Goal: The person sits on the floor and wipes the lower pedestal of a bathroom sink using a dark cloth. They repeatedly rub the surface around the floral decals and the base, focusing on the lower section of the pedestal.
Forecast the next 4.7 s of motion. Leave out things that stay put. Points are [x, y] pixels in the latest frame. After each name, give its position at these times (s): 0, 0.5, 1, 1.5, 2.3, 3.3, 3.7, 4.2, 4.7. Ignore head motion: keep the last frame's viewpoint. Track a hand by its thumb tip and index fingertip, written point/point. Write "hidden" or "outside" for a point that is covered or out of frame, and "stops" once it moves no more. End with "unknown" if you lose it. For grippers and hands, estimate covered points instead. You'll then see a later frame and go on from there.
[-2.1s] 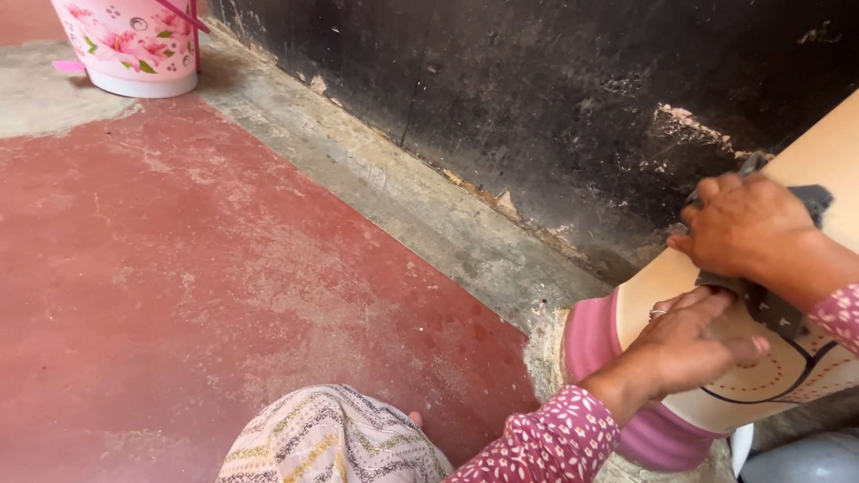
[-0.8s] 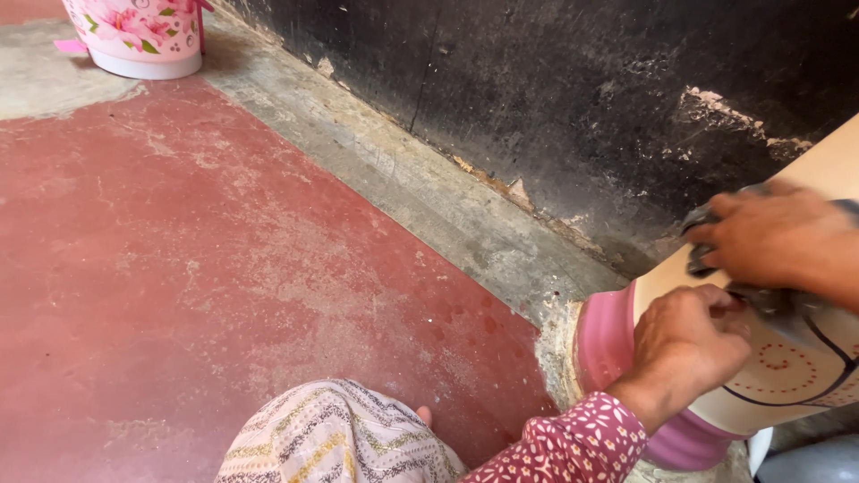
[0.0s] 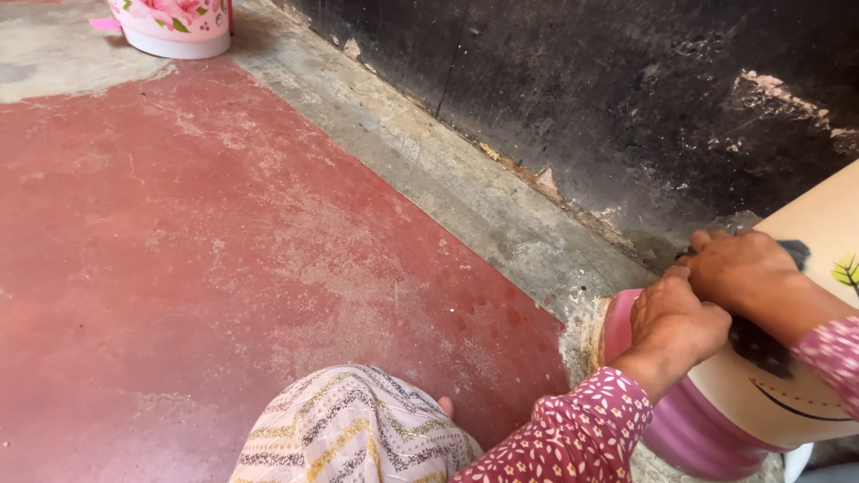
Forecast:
dark grey patterned cloth: [754, 309] [774, 275] [750, 330] outside outside outside outside outside outside
left hand: [716, 310]/[684, 272] [710, 307]/[677, 274] [703, 299]/[678, 270] outside/[818, 251] outside/[854, 281] [793, 337]/[811, 312] [788, 334]/[799, 318] outside outside
right hand: [692, 288]/[687, 274] [745, 252]/[737, 242] [683, 314]/[678, 276] outside outside outside outside outside outside

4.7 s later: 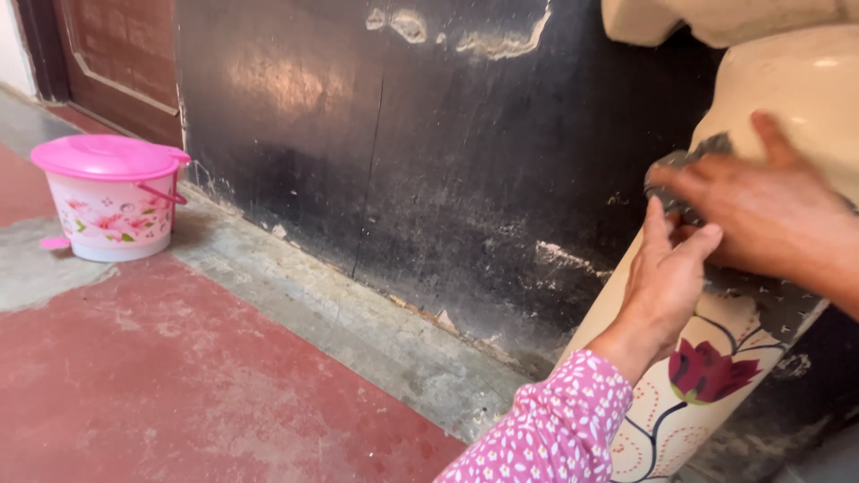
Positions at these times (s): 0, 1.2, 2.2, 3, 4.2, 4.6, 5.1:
dark grey patterned cloth: [705, 208] [675, 197] [684, 179] [693, 151] [698, 150] [703, 142] [686, 142]
left hand: [710, 230]/[657, 197] [688, 172]/[671, 174] [675, 141]/[675, 145] [690, 107]/[694, 116] [721, 138]/[704, 127] [726, 120]/[708, 108] [708, 125]/[692, 123]
right hand: [698, 224]/[660, 165] [759, 165]/[740, 145] [772, 171]/[744, 152] [779, 162]/[740, 135] [780, 144]/[756, 126] [785, 149]/[762, 129] [769, 138]/[761, 121]

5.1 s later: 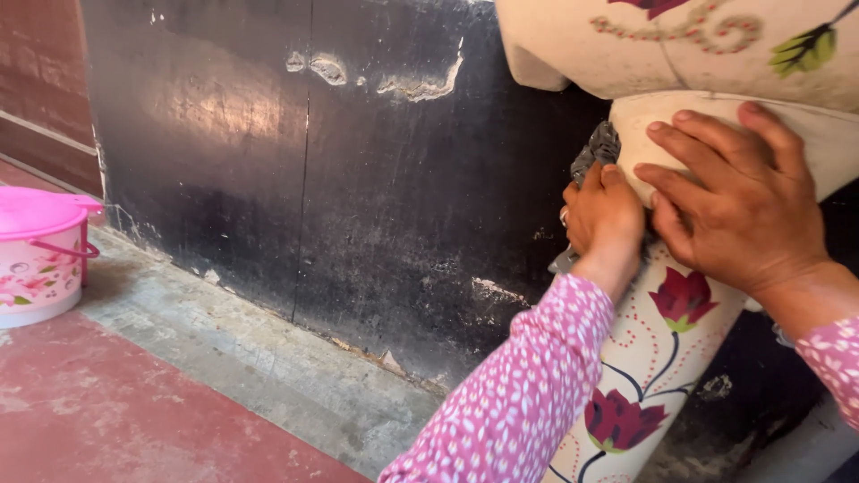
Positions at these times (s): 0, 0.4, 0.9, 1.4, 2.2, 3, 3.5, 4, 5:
dark grey patterned cloth: [596, 181] [607, 182] [597, 183] [622, 196] [612, 190] [573, 239] [615, 225] [587, 279] [566, 327]
left hand: [612, 166]/[601, 161] [632, 165]/[613, 158] [614, 164]/[601, 160] [650, 175]/[628, 157] [638, 172]/[620, 161] [570, 212]/[576, 226] [651, 225]/[626, 200] [602, 265]/[583, 249] [575, 303]/[559, 295]
right hand: [656, 188]/[648, 171] [653, 182]/[657, 168] [669, 189]/[657, 173] [688, 176]/[661, 154] [687, 187]/[657, 170] [694, 187]/[662, 172] [684, 194]/[667, 170] [706, 182]/[678, 168] [703, 186]/[674, 165]

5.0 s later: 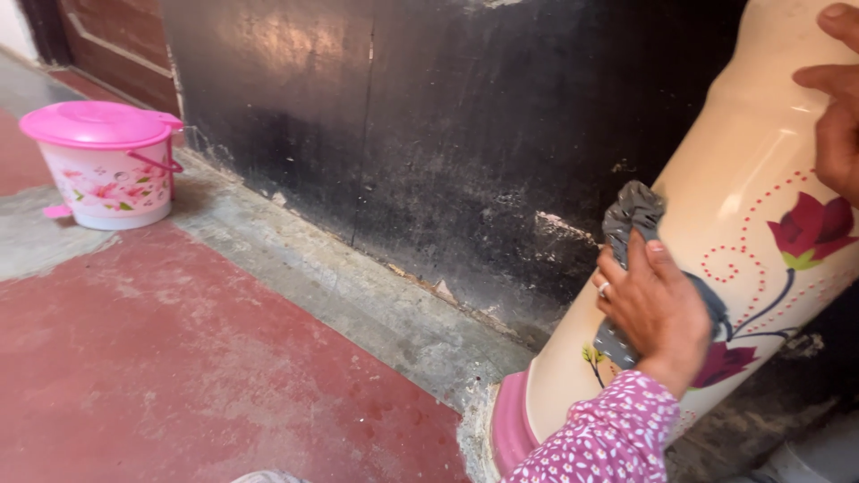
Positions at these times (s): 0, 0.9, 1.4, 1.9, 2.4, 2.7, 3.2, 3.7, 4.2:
dark grey patterned cloth: [639, 262] [668, 271] [722, 167] [704, 182] [651, 287] [684, 299] [852, 244] outside [777, 235]
left hand: [655, 235]/[633, 230] [646, 196]/[638, 196] [794, 155]/[743, 124] [691, 111]/[684, 107] [628, 222]/[623, 224] [658, 225]/[640, 213] [847, 146]/[801, 100] outside [773, 290]/[743, 202]
right hand: [842, 98]/[808, 72] [822, 94]/[803, 61] [805, 101]/[794, 71] [820, 110]/[821, 69] [850, 106]/[813, 85] [763, 118]/[751, 110] outside outside [785, 286]/[812, 229]

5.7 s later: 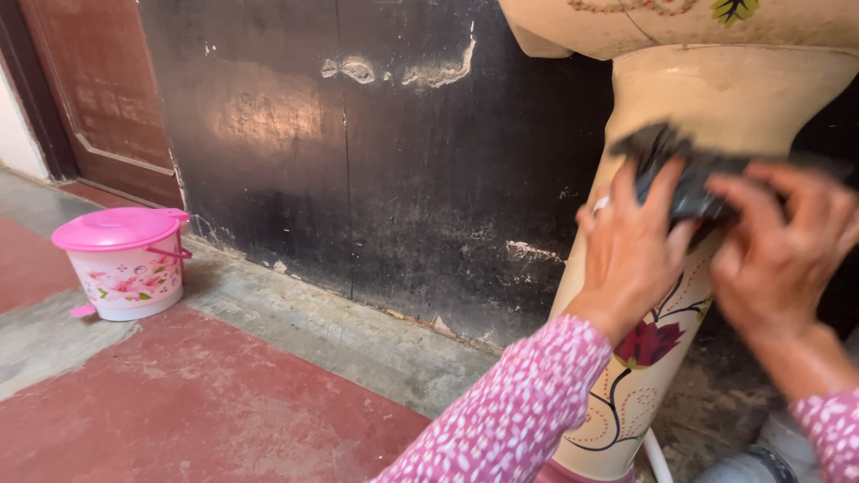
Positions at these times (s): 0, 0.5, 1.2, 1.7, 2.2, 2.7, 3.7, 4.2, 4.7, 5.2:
dark grey patterned cloth: [698, 181] [676, 190] [697, 174] [657, 272] [663, 168] [641, 262] [680, 237] [693, 281] [678, 268] [698, 315]
left hand: [689, 228]/[675, 160] [674, 234]/[661, 175] [685, 244]/[652, 154] [636, 304]/[591, 258] [640, 344]/[606, 289] [630, 353]/[619, 325] [742, 190]/[785, 131] [748, 188]/[765, 149] [747, 181]/[757, 152] [751, 191]/[746, 168]
right hand: [749, 232]/[720, 199] [700, 240]/[687, 207] [676, 234]/[688, 181] [619, 309]/[630, 270] [631, 217]/[643, 185] [595, 291]/[593, 256] [656, 220]/[707, 193] [742, 226]/[734, 216] [768, 180]/[738, 181] [749, 219]/[745, 208]

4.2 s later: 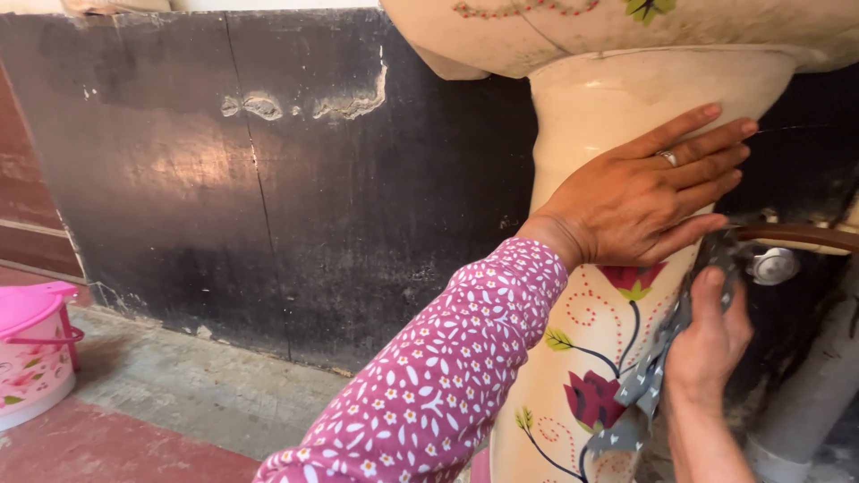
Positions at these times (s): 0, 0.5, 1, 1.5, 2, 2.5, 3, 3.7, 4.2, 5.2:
dark grey patterned cloth: [671, 335] [651, 320] [678, 353] [646, 355] [691, 360] [643, 381] [687, 348] [640, 404] [684, 350] [653, 335]
left hand: [721, 225]/[730, 175] [718, 216]/[721, 179] [723, 226]/[710, 197] [765, 269]/[784, 181] [754, 263]/[707, 220] [760, 262]/[719, 214] [765, 261]/[746, 198] [761, 255]/[706, 221] [763, 273]/[739, 197] [765, 253]/[717, 209]
right hand: [718, 267]/[704, 251] [738, 209]/[701, 211] [713, 242]/[706, 229] [728, 258]/[713, 234] [696, 251]/[691, 243] [712, 295]/[690, 277] [723, 221]/[724, 206] [696, 323]/[679, 308] [716, 213]/[720, 187] [684, 309]/[689, 290]

